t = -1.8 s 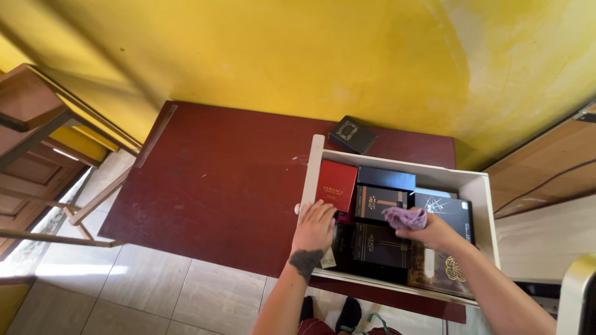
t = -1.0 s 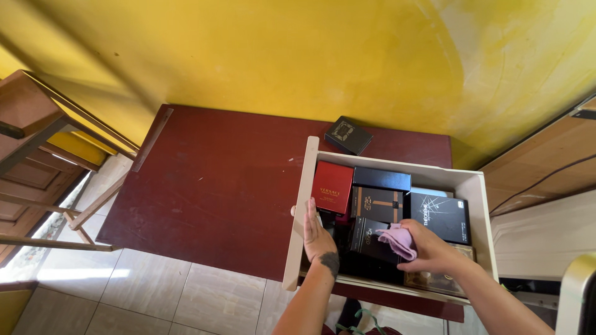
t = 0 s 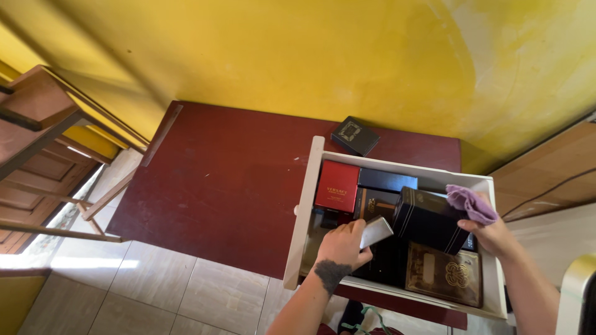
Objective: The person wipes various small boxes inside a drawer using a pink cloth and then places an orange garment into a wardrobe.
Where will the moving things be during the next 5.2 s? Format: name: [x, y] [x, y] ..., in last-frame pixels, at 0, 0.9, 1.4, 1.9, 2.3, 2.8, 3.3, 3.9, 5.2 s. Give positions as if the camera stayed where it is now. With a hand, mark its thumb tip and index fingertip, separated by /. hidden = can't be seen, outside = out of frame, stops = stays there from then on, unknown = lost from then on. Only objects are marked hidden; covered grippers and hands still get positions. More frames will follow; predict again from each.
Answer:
pink cloth: [470, 204] [446, 209] [347, 212] [324, 232] [347, 228] [337, 245] [362, 228] [345, 236] [322, 220]
dark box with thin gold lines: [430, 221] [400, 219] [336, 238] [322, 248] [333, 251] [325, 254] [332, 253] [324, 255] [324, 255]
shiny silver-gold box: [374, 233] [381, 251] [352, 252] stops
left hand: [364, 249]/[358, 231] [359, 246]/[358, 241] [302, 228]/[301, 222] [325, 252]/[319, 229] [320, 250]/[316, 243] [311, 241]/[309, 237] [312, 241]/[310, 242] [304, 246]/[296, 209] [307, 242]/[290, 208]
right hand: [458, 225]/[457, 196] [428, 229]/[431, 198] [348, 236]/[348, 207] [327, 254]/[325, 213] [343, 243]/[343, 219] [338, 269]/[333, 224] [352, 247]/[353, 223] [339, 254]/[341, 235] [310, 234]/[333, 225]

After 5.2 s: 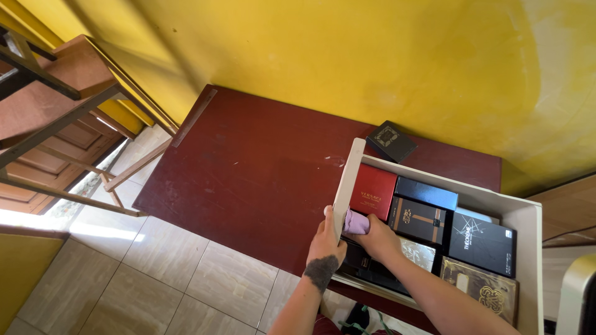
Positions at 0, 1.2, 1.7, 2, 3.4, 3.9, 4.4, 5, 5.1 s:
pink cloth: [356, 222] [398, 265] [400, 263] [399, 264] [400, 269] [361, 237] [372, 196] [458, 173] [450, 165]
dark box with thin gold lines: [352, 258] [363, 254] stops
shiny silver-gold box: [413, 254] [403, 253] [400, 249] [399, 248] [392, 254] [412, 260] stops
left hand: [339, 243]/[326, 206] [354, 266]/[366, 231] [353, 261]/[364, 228] [356, 266]/[364, 226] [371, 254]/[371, 226] [305, 254]/[302, 233] [307, 242]/[305, 220] [377, 175]/[377, 158] [387, 161]/[385, 148]
right hand: [343, 235]/[366, 229] [406, 280]/[407, 249] [405, 280]/[408, 249] [408, 282]/[408, 249] [410, 281]/[407, 252] [355, 255]/[361, 232] [367, 200]/[367, 194] [454, 179]/[458, 173] [447, 171]/[454, 163]

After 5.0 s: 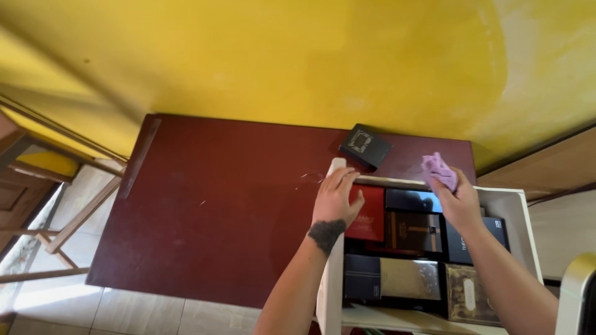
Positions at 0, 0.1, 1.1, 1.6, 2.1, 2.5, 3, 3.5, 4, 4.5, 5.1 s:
pink cloth: [439, 173] [430, 166] [385, 159] [386, 152] [419, 134] [448, 172] [356, 209] [358, 225] [360, 209] [350, 199] [378, 193]
black box with ornate emblem: [365, 147] [365, 147] [368, 146] [368, 149] [386, 123] [378, 160] [342, 216] [358, 209] [354, 213] [335, 199] [353, 207]
left hand: [359, 194]/[356, 175] [365, 174]/[361, 159] [364, 157]/[341, 141] [367, 155]/[337, 147] [377, 120]/[354, 118] [364, 141]/[353, 130] [338, 191]/[321, 176] [344, 194]/[330, 182] [339, 205]/[342, 189] [327, 195]/[318, 178] [343, 195]/[340, 174]
right hand: [436, 180]/[437, 172] [427, 173]/[432, 163] [385, 163]/[397, 144] [390, 157]/[393, 138] [416, 142]/[416, 123] [457, 168]/[451, 162] [352, 233]/[359, 205] [343, 251]/[357, 224] [352, 227]/[354, 206] [334, 222]/[349, 195] [370, 211]/[378, 186]

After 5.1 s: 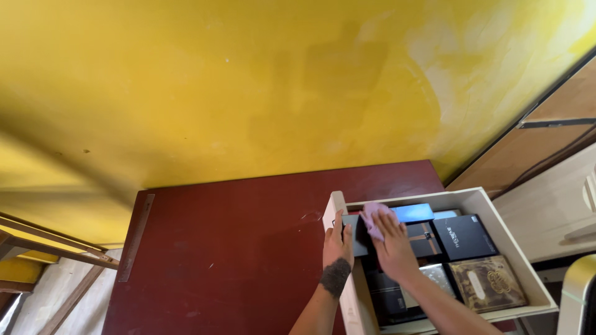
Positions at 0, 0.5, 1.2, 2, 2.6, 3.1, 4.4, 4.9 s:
pink cloth: [376, 218] [412, 222] [479, 236] [536, 236] [493, 224] [461, 232] [445, 215] [456, 224]
black box with ornate emblem: [359, 234] [398, 235] [451, 231] [483, 243] [441, 284] [425, 293] [437, 244] [440, 254]
shiny silver-gold box: [429, 283] [429, 283] [429, 283] [429, 283] [429, 283] [429, 283] [429, 283] [428, 302]
left hand: [349, 225]/[340, 209] [392, 229]/[380, 212] [455, 243]/[439, 218] [482, 272]/[456, 231] [430, 320]/[414, 260] [427, 326]/[412, 274] [443, 277]/[414, 226] [412, 307]/[408, 291]
right hand: [374, 235]/[374, 212] [414, 244]/[411, 218] [485, 262]/[480, 241] [542, 250]/[543, 238] [501, 237]/[499, 225] [473, 246]/[468, 234] [449, 236]/[441, 222] [459, 253]/[454, 224]

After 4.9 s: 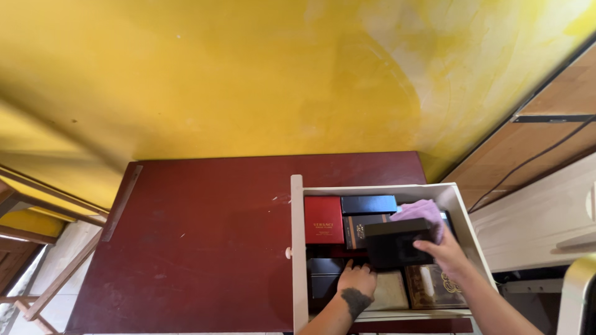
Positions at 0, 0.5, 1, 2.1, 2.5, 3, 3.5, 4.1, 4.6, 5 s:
pink cloth: [420, 215] [396, 233] [394, 238] [451, 224] [457, 222] [380, 217] [378, 213] [396, 204] [392, 205] [390, 209]
black box with ornate emblem: [399, 244] [377, 254] [375, 257] [384, 259] [378, 252] [361, 232] [364, 234] [375, 230] [369, 222] [367, 226]
left hand: [370, 294]/[369, 278] [361, 264]/[353, 265] [353, 270]/[359, 246] [366, 273]/[368, 246] [368, 254]/[356, 231] [357, 227]/[335, 212] [354, 224]/[344, 215] [364, 225]/[354, 210] [366, 233]/[339, 191] [361, 240]/[341, 195]
right hand: [417, 244]/[420, 215] [393, 265]/[393, 230] [405, 238]/[397, 232] [474, 219]/[468, 216] [474, 217]/[469, 211] [380, 240]/[384, 227] [376, 230]/[378, 204] [393, 214]/[396, 192] [389, 214]/[388, 197] [387, 215]/[384, 198]

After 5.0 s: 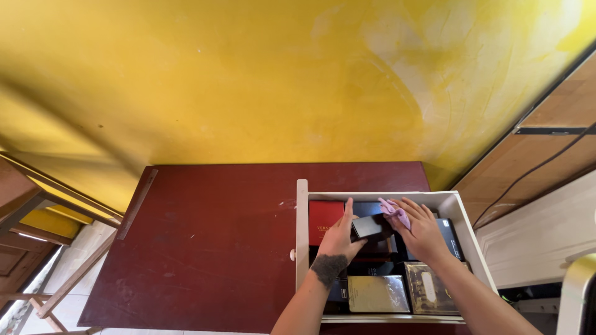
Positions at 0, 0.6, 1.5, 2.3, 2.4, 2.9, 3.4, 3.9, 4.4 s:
pink cloth: [395, 213] [403, 206] [392, 228] [383, 230] [390, 222] [395, 194] [407, 194] [403, 194] [427, 202]
black box with ornate emblem: [372, 228] [369, 220] [361, 228] [350, 218] [351, 216] [370, 202] [387, 203] [384, 204] [394, 208]
left hand: [365, 242]/[347, 197] [356, 235]/[353, 205] [351, 238]/[351, 211] [342, 237]/[335, 202] [339, 228]/[331, 185] [377, 215]/[369, 190] [395, 216]/[384, 192] [391, 217]/[377, 196] [395, 216]/[377, 198]
right hand: [391, 218]/[390, 202] [406, 206]/[399, 204] [382, 233]/[390, 209] [360, 232]/[372, 204] [364, 230]/[376, 200] [387, 205]/[385, 184] [402, 204]/[395, 186] [400, 204]/[392, 186] [419, 204]/[414, 187]

